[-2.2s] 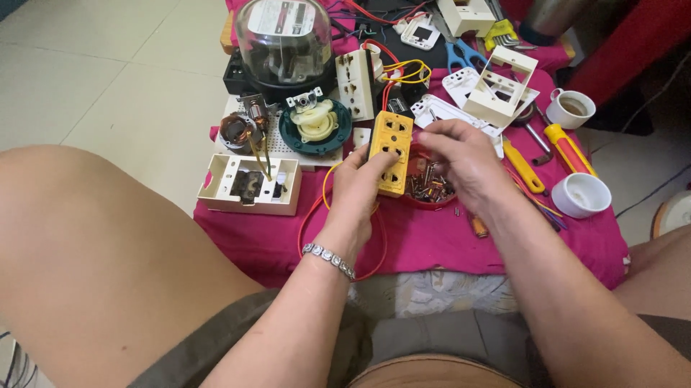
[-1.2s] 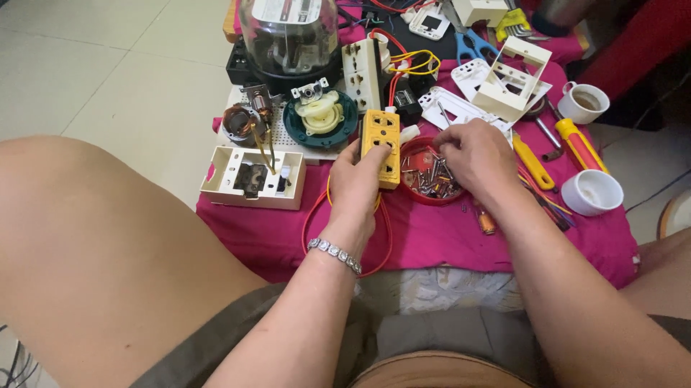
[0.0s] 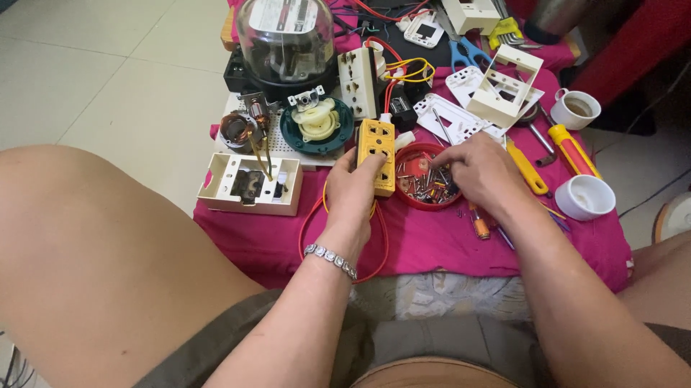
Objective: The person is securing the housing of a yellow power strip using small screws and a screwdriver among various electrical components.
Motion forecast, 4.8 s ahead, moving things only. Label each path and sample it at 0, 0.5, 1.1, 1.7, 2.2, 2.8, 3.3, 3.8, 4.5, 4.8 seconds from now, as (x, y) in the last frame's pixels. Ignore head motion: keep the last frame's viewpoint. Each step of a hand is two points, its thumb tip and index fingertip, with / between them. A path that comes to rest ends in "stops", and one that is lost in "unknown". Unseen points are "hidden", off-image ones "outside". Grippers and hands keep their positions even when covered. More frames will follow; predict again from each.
right hand: (458, 168)/(432, 167) (452, 166)/(423, 171) (439, 180)/(412, 184) (445, 178)/(415, 183) (450, 179)/(419, 182) (472, 184)/(443, 193) (472, 190)/(439, 204) (472, 195)/(429, 203) (482, 185)/(447, 197) (483, 186)/(447, 191)

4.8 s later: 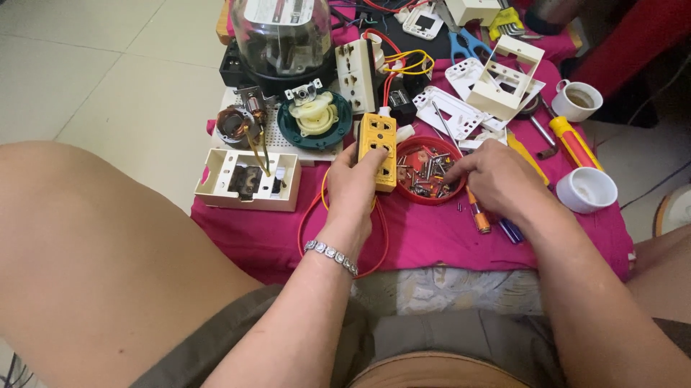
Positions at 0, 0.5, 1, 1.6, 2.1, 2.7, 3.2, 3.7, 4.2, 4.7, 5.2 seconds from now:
right hand: (484, 177)/(447, 183) (485, 166)/(451, 173) (485, 166)/(449, 167) (482, 163)/(451, 156) (481, 159)/(452, 155) (475, 156)/(448, 153) (479, 163)/(447, 157) (489, 156)/(451, 158) (491, 169)/(455, 186) (492, 170)/(452, 176) (494, 170)/(452, 175)

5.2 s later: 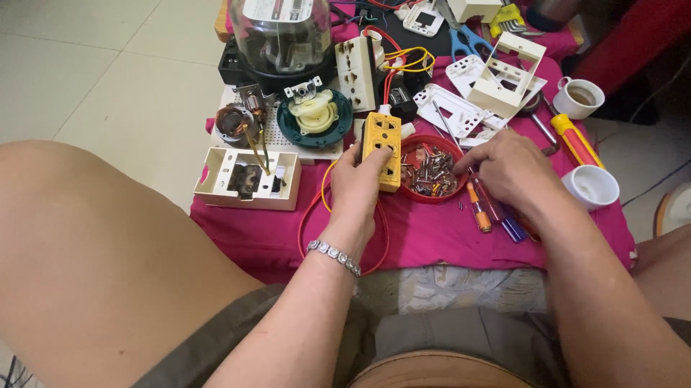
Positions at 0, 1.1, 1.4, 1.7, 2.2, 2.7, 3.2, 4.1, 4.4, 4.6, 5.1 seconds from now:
left hand: (391, 149)/(362, 144) (391, 147)/(362, 143) (392, 149)/(364, 143) (391, 149)/(363, 144) (391, 149)/(362, 144) (391, 149)/(362, 144) (391, 147)/(362, 143) (388, 145)/(359, 141) (381, 143)/(350, 140) stops
right hand: (495, 169)/(453, 174) (481, 181)/(441, 184) (475, 176)/(435, 172) (490, 178)/(443, 179) (481, 174)/(443, 170) (474, 174)/(442, 172) (471, 167)/(443, 159) (471, 170)/(440, 167) (459, 167)/(426, 160) (448, 172)/(416, 165) (449, 173)/(415, 166)

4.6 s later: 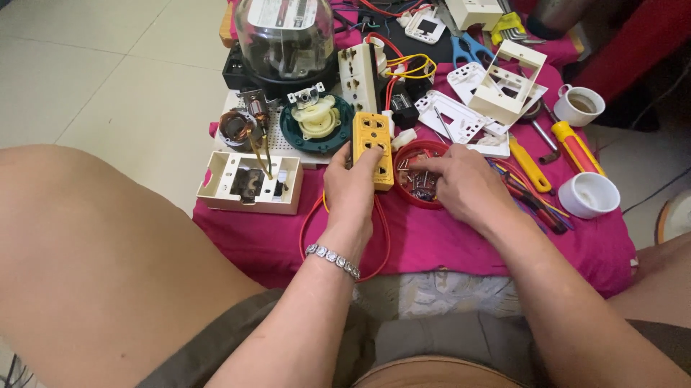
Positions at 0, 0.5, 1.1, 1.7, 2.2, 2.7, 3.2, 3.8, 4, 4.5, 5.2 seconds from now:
right hand: (449, 177)/(417, 170) (450, 178)/(417, 171) (448, 180)/(420, 174) (453, 176)/(425, 174) (458, 175)/(430, 171) (460, 170)/(432, 159) (465, 172)/(436, 159) (478, 169)/(449, 152) (474, 168)/(447, 159) (481, 166)/(454, 162) (473, 167)/(444, 166)

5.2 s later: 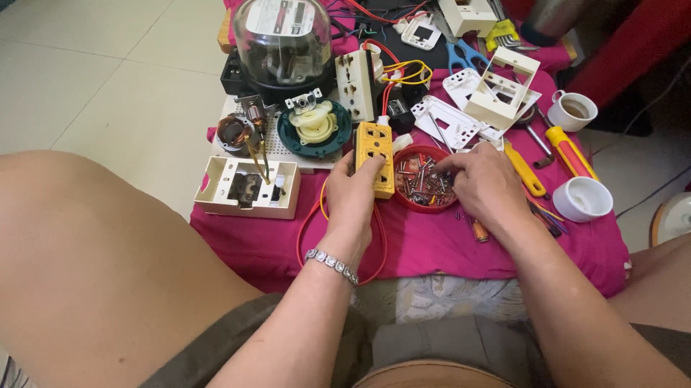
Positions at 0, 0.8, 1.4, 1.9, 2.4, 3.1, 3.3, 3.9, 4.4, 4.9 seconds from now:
round red dish of screws: (426, 180) (426, 180) (426, 180) (426, 180) (426, 180) (427, 179) (426, 179) (428, 175) (419, 194) (431, 181)
left hand: (385, 157)/(357, 152) (387, 157)/(357, 153) (384, 157)/(355, 153) (384, 156)/(355, 153) (382, 158)/(355, 153) (384, 161)/(354, 153) (384, 161)/(354, 154) (378, 160)/(347, 155) (370, 158)/(341, 155) (372, 158)/(343, 153)
right hand: (468, 173)/(440, 172) (457, 178)/(427, 173) (448, 180)/(420, 169) (446, 175)/(418, 163) (449, 186)/(421, 187) (458, 169)/(451, 156) (448, 157)/(445, 153) (461, 165)/(460, 161) (454, 186)/(461, 185) (465, 193)/(466, 181)

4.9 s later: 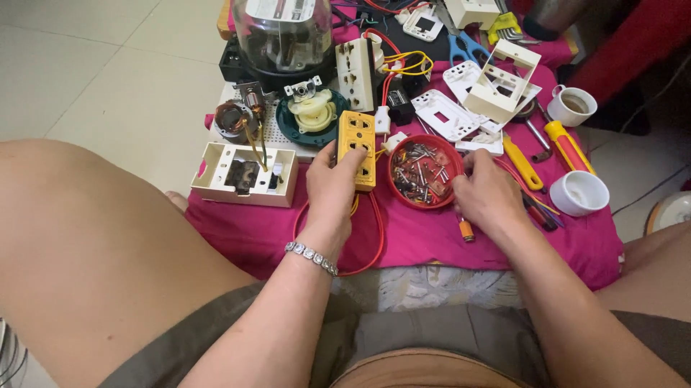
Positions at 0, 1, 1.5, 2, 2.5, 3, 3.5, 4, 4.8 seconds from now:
right hand: (459, 185)/(460, 173) (453, 182)/(458, 165) (432, 168)/(420, 168) (424, 160)/(422, 161) (423, 163)/(423, 162) (428, 157)/(426, 152) (418, 187)/(410, 179) (405, 199)/(401, 191) (414, 195)/(410, 185)

